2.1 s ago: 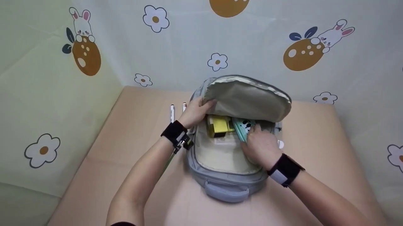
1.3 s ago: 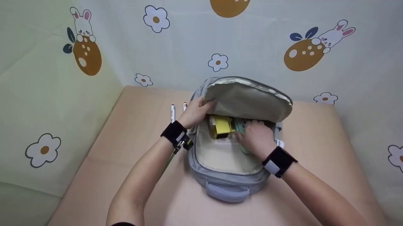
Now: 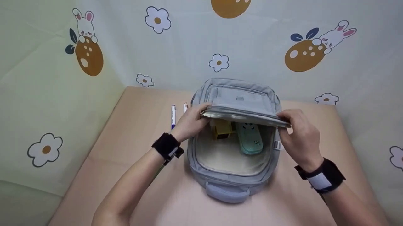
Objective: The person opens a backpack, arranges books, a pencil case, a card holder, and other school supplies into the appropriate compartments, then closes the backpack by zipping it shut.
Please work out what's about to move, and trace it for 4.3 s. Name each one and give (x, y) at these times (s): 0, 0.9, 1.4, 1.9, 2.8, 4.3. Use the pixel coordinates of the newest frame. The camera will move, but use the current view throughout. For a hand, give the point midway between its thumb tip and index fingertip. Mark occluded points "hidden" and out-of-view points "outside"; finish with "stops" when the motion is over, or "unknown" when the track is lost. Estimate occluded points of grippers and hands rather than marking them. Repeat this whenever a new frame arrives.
left hand: (213, 113) (205, 152) (201, 154) unknown
right hand: (279, 120) (271, 161) (261, 172) (256, 175) (253, 170) (202, 135)

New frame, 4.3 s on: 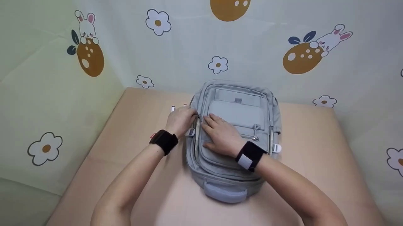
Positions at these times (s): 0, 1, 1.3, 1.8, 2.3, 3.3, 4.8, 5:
left hand: (193, 117) (193, 128) (193, 131) (192, 130) (192, 130) (191, 146) (189, 150) (190, 150)

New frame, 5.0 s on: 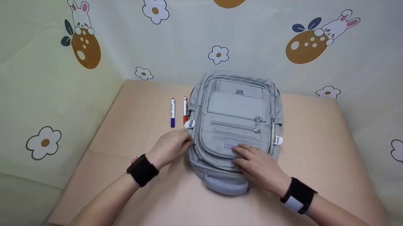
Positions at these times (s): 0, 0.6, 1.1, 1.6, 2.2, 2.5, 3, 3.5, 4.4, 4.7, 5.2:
left hand: (190, 143) (195, 160) (197, 160) (196, 160) (198, 164) (212, 170) (225, 172) (207, 159) stops
right hand: (234, 166) (233, 166) (237, 167) (265, 164) (262, 164) (262, 165) (262, 164) (262, 165) (243, 172) (220, 177) (232, 175)

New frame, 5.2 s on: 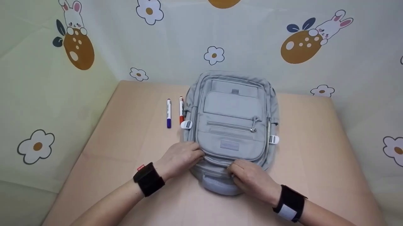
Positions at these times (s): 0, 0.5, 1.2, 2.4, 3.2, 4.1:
left hand: (201, 158) (201, 158) (205, 159) (229, 169) (230, 169) (262, 162)
right hand: (229, 175) (248, 175) (257, 174) (265, 169) (271, 158) (272, 160)

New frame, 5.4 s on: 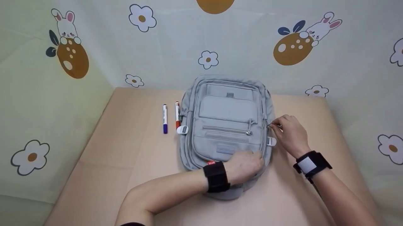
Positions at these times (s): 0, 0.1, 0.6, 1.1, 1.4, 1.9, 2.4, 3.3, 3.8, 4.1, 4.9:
left hand: (254, 167) (254, 167) (253, 168) (254, 158) (253, 147) (253, 152) (252, 152) (252, 152) (251, 154) (240, 158) (235, 155)
right hand: (270, 127) (270, 124) (268, 121) (264, 116) (262, 118) (267, 122) (266, 130) (266, 147) (265, 146) (265, 148) (265, 156)

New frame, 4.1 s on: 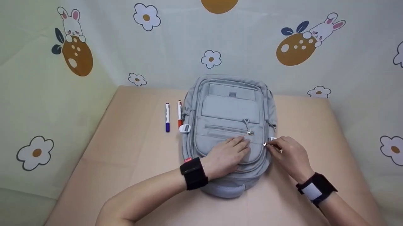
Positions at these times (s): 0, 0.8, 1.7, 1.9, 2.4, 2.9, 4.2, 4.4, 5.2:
left hand: (242, 157) (237, 154) (235, 155) (230, 155) (209, 154) (209, 156) (193, 145) stops
right hand: (267, 147) (266, 155) (258, 168) (259, 168) (259, 169) (252, 173) (225, 171) (226, 171) (206, 165)

